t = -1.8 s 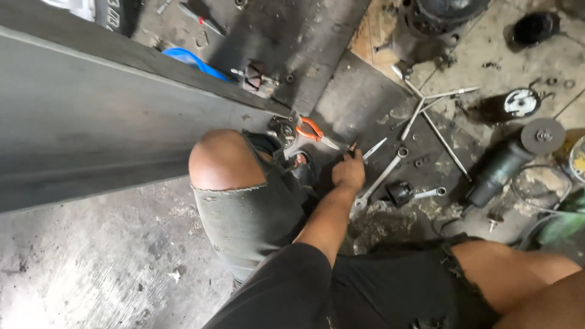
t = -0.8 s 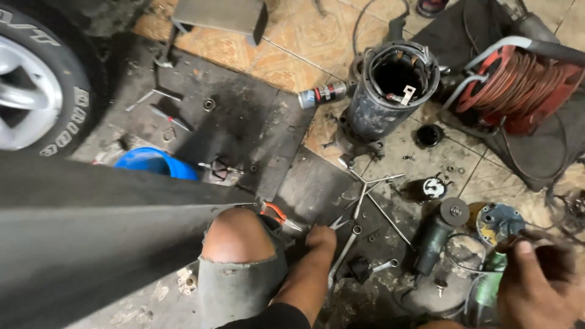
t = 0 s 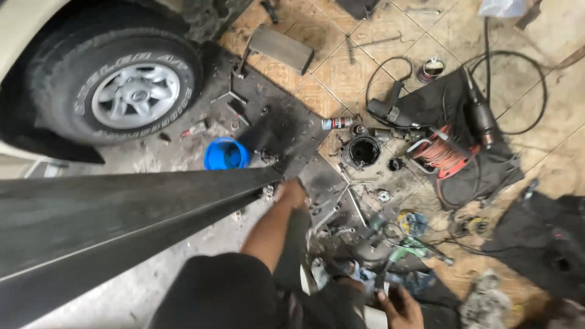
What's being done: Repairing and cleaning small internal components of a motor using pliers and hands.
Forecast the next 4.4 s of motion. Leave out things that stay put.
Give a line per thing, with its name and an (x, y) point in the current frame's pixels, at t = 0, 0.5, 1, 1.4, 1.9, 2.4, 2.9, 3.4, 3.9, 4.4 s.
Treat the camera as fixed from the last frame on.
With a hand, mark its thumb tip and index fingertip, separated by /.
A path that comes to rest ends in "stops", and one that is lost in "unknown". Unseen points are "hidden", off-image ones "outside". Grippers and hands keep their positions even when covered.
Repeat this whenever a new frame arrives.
small white sheet with a square hole: (386, 289) (399, 168) (416, 13) outside outside outside outside outside outside (347, 153)
dark-handled diagonal cutting pliers: hidden hidden hidden hidden hidden hidden hidden outside outside (359, 138)
left hand: (302, 194)/(300, 193) (262, 151)/(266, 150) (257, 84)/(249, 93) outside/(240, 3) outside outside outside outside outside (365, 106)/(371, 132)

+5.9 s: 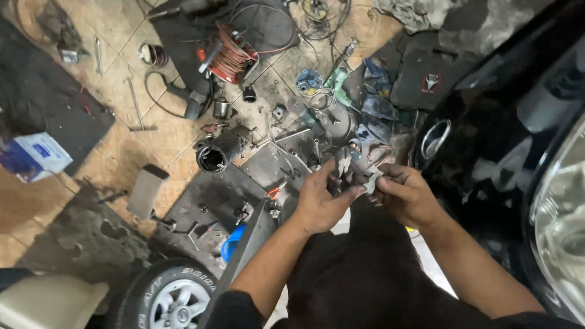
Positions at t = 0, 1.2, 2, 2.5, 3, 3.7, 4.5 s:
small white sheet with a square hole: (373, 179) (293, 169) (279, 168) (290, 155) (291, 150) (290, 162) (288, 172)
dark-handled diagonal cutting pliers: (339, 174) (274, 179) (262, 171) hidden hidden hidden hidden
left hand: (363, 184)/(352, 174) (287, 174)/(284, 173) (269, 173)/(265, 173) (296, 172)/(292, 169) (292, 171)/(285, 173) (292, 167)/(289, 169) (295, 184)/(291, 184)
right hand: (378, 178)/(372, 172) (299, 165)/(298, 162) (283, 171)/(280, 168) (289, 155)/(287, 150) (290, 152)/(291, 147) (293, 161)/(294, 159) (291, 171)/(292, 170)

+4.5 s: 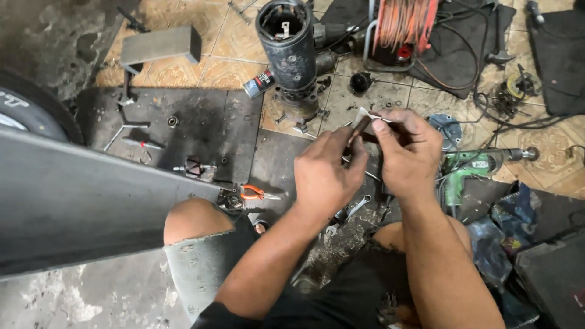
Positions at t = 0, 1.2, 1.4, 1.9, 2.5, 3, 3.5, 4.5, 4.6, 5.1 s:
small white sheet with a square hole: (368, 116) (379, 124) (381, 128) (378, 134) (355, 137) (348, 149) (342, 170) (396, 118) (402, 119) (392, 133)
copper terminal bolt: (359, 128) (285, 190) (278, 195) stops
left hand: (358, 141)/(354, 132) (285, 186)/(278, 187) (318, 130)/(323, 130) (360, 140)/(357, 129) (354, 144)/(350, 139) (348, 146)/(349, 140) (341, 167)/(345, 160) (335, 171)/(328, 149) (332, 164)/(334, 138) (325, 171)/(331, 128)
right hand: (375, 121)/(378, 119) (379, 118)/(388, 121) (376, 128)/(383, 127) (372, 136)/(387, 123) (363, 146)/(356, 143) (363, 160)/(373, 144) (350, 178)/(351, 167) (391, 131)/(403, 120) (394, 131)/(407, 119) (388, 142)/(397, 132)

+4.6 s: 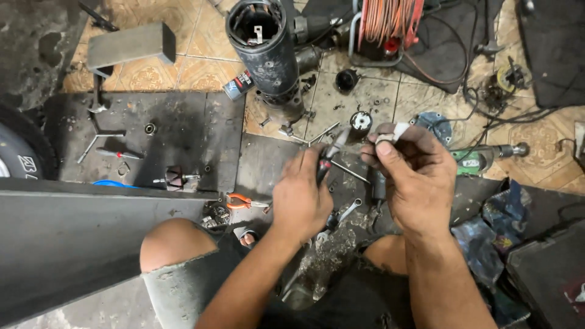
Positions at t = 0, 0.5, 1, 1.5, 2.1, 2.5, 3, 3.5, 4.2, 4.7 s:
small white sheet with a square hole: (391, 134) (381, 154) (383, 159) (389, 166) (388, 158) (394, 155) (385, 166) (382, 163) (380, 167) (387, 164)
dark-handled diagonal cutting pliers: (327, 158) (330, 175) (332, 178) (331, 183) (335, 170) (337, 170) (331, 181) (336, 180) (325, 182) (333, 177)
left hand: (319, 178)/(320, 149) (310, 193)/(314, 148) (310, 194)/(314, 154) (301, 183)/(310, 162) (306, 163)/(312, 153) (317, 165)/(317, 151) (308, 172)/(310, 161) (310, 183)/(317, 164) (303, 172)/(305, 158) (307, 169)/(310, 163)
right hand: (383, 148)/(397, 134) (377, 165)/(387, 153) (374, 168)/(391, 160) (382, 175)/(399, 165) (378, 166)/(396, 156) (385, 164)/(407, 151) (374, 173)/(392, 162) (374, 172)/(389, 159) (372, 175)/(386, 167) (378, 172)/(389, 163)

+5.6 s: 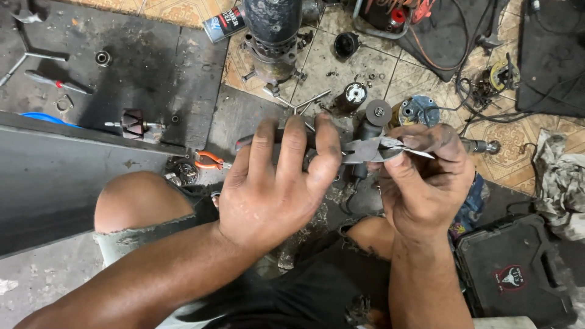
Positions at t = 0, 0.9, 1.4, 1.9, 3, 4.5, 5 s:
small white sheet with a square hole: (405, 147) (403, 131) (390, 130) (362, 154) (274, 122) (347, 109) (327, 124)
dark-handled diagonal cutting pliers: (346, 153) (338, 144) (260, 181) hidden hidden hidden hidden
copper terminal bolt: hidden hidden (241, 168) hidden hidden (270, 94) (321, 137)
left hand: (328, 135)/(326, 120) (312, 165)/(322, 130) (260, 199)/(254, 190) (348, 176)/(350, 140) (267, 125)/(256, 105) (263, 110)/(266, 106) (306, 155)/(305, 133)
right hand: (393, 155)/(409, 148) (385, 141)/(404, 131) (372, 148)/(395, 121) (359, 157)/(382, 147) (279, 142)/(288, 115) (339, 118)/(353, 98) (329, 125)/(330, 108)

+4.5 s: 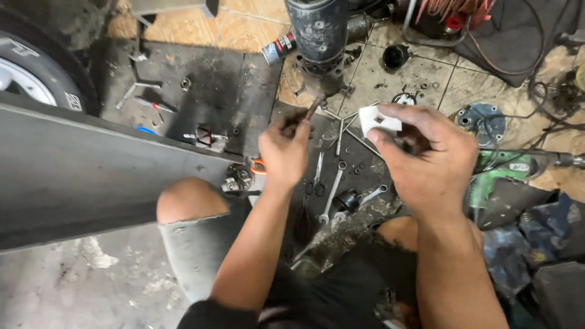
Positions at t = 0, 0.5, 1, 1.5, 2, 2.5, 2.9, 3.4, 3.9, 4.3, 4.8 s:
small white sheet with a square hole: (378, 120) (358, 133) (347, 134) (352, 137) (357, 140) (365, 134) (349, 118) (350, 120) (352, 121) (347, 119) (355, 118)
copper terminal bolt: (313, 109) (344, 142) (341, 147) (341, 143) (342, 140) (360, 113) (337, 96) (345, 112) (341, 105) (341, 109) (349, 99)
left hand: (307, 123)/(311, 119) (337, 160)/(336, 141) (340, 155)/(341, 141) (339, 161)/(344, 144) (339, 158)/(344, 149) (341, 146)/(359, 137) (333, 120)/(334, 115) (328, 134)/(350, 124) (340, 126)/(344, 120) (340, 126)/(340, 121) (343, 125)/(339, 102)
right hand: (371, 128)/(383, 110) (361, 134)/(359, 119) (364, 133)/(352, 122) (351, 143)/(343, 130) (364, 137)/(368, 130) (374, 133)/(380, 132) (347, 134)/(358, 113) (365, 123)/(361, 126) (359, 122)/(356, 112) (355, 121)/(350, 120) (366, 127)/(371, 123)

